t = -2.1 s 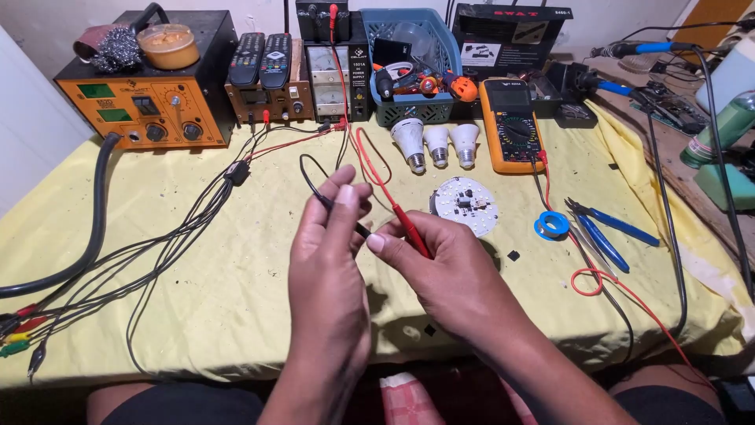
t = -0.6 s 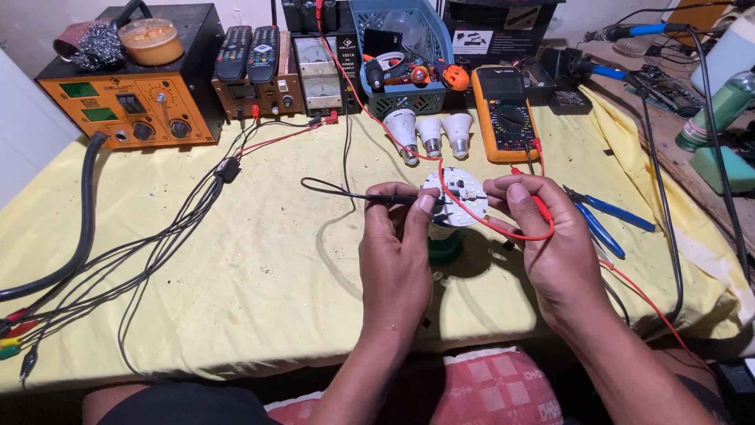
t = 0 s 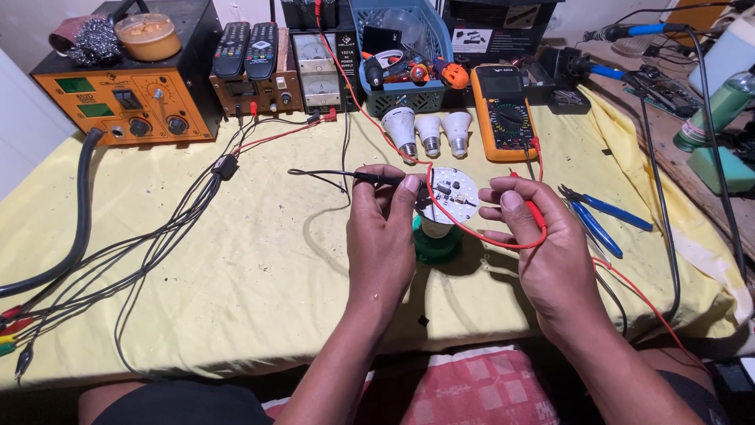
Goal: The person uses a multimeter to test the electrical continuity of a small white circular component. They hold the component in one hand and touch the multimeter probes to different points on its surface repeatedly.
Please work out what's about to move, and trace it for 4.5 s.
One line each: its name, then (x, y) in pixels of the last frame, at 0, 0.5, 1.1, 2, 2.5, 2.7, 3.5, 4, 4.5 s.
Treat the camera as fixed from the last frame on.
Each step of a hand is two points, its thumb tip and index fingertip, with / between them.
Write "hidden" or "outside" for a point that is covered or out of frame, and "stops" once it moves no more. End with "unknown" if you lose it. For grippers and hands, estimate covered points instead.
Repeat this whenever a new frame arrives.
black test probe: (395, 181) (391, 174) (384, 162) (391, 180) (427, 180) (431, 176) (440, 183) (429, 180) (429, 177)
red test probe: (531, 205) (527, 213) (513, 230) (514, 194) (561, 172) (543, 182) (517, 183) (534, 192) (527, 207)
left hand: (409, 178)/(405, 176) (407, 170)/(402, 170) (396, 157)/(395, 157) (415, 179)/(413, 175) (446, 185)/(446, 186) (448, 183)/(446, 181) (455, 189)/(451, 186) (449, 186)/(446, 183) (447, 182)/(443, 181)
right hand: (507, 196)/(491, 187) (503, 200)/(487, 192) (489, 221)/(473, 206) (493, 177)/(487, 160) (600, 142)/(532, 158) (568, 158)/(520, 163) (517, 166)/(492, 149) (528, 175)/(510, 177) (513, 196)/(500, 198)

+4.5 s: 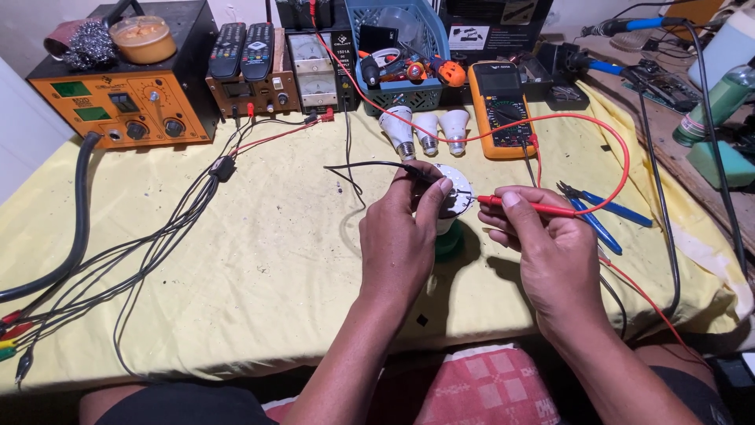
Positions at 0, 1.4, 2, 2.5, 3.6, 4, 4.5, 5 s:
red test probe: (524, 205) (518, 200) (517, 200) (517, 199) (526, 193) (516, 187) (509, 186) (541, 165)
right hand: (509, 194)/(496, 196) (499, 188)/(487, 193) (497, 187)/(485, 195) (497, 187)/(488, 196) (511, 179)/(500, 176) (502, 169)/(481, 171) (490, 170)/(470, 176) (526, 151)/(499, 145)

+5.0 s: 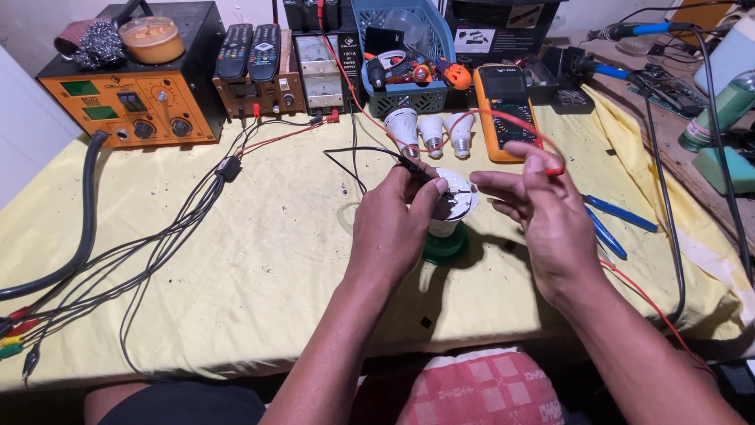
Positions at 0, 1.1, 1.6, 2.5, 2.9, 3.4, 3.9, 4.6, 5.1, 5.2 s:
red test probe: (547, 169) (522, 200) (522, 200) (522, 202) (520, 203) (518, 195) (507, 192) (487, 187) (512, 187) (532, 179)
right hand: (533, 154)/(506, 149) (522, 181)/(493, 196) (524, 182)/(493, 195) (521, 185)/(490, 198) (517, 185)/(489, 198) (515, 172)/(485, 196) (480, 201)/(480, 183) (446, 222)/(472, 186) (490, 183)/(482, 161) (514, 167)/(501, 145)

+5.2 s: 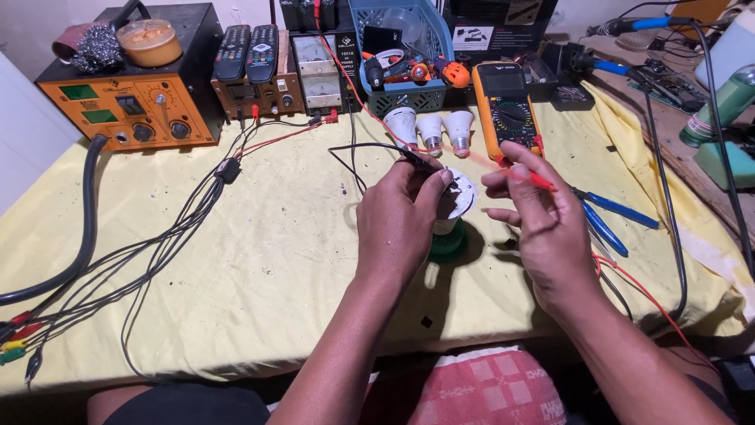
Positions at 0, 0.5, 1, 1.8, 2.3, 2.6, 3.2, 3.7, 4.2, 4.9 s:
red test probe: (531, 177) (528, 194) (522, 198) (527, 194) (522, 197) (520, 198) (520, 197) (524, 194) (537, 190) (525, 197)
right hand: (513, 165)/(500, 144) (529, 184)/(503, 185) (518, 188)/(495, 187) (526, 181)/(502, 181) (521, 184)/(494, 187) (515, 187)/(490, 187) (516, 187)/(491, 188) (521, 183)/(496, 183) (544, 175)/(513, 165) (534, 180)/(502, 190)

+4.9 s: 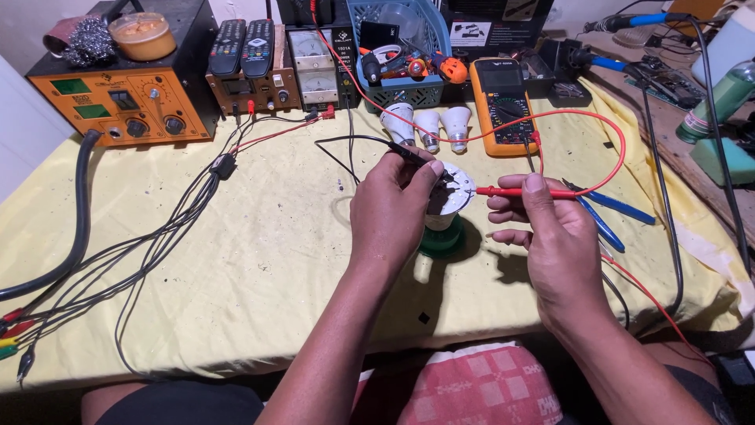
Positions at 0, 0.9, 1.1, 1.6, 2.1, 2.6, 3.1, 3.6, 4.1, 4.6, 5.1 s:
left hand: (433, 162)/(435, 164) (436, 175)/(437, 176) (436, 173)/(438, 174) (437, 172)/(438, 173) (437, 171)/(437, 172) (438, 170)/(437, 168) (437, 170)/(438, 173) (440, 171)/(438, 171) (432, 168)/(431, 162) (435, 178)/(437, 181) (444, 180)/(444, 172)
right hand: (533, 175)/(501, 185) (532, 176)/(500, 186) (532, 175)/(500, 187) (534, 177)/(501, 188) (530, 176)/(498, 189) (532, 177)/(498, 189) (540, 172)/(510, 174) (500, 182)/(487, 185) (499, 177)/(483, 188) (498, 174)/(480, 184) (503, 171)/(486, 171)

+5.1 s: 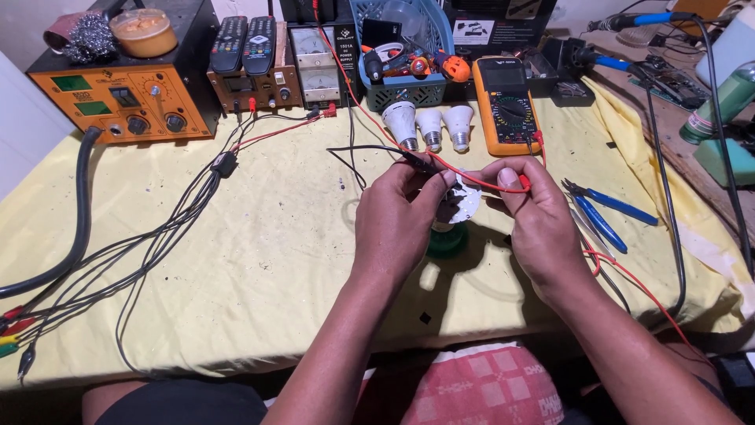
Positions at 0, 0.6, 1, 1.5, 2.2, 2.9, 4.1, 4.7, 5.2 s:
red test probe: (524, 181) (524, 180) (543, 152) (542, 187) (535, 193) (535, 195) (522, 188) stops
right hand: (505, 170)/(489, 170) (507, 169)/(488, 162) (536, 139)/(525, 118) (552, 167)/(519, 180) (541, 174)/(509, 186) (540, 176)/(508, 189) (465, 217)/(480, 189) (464, 213)/(479, 186) (464, 211)/(479, 186)

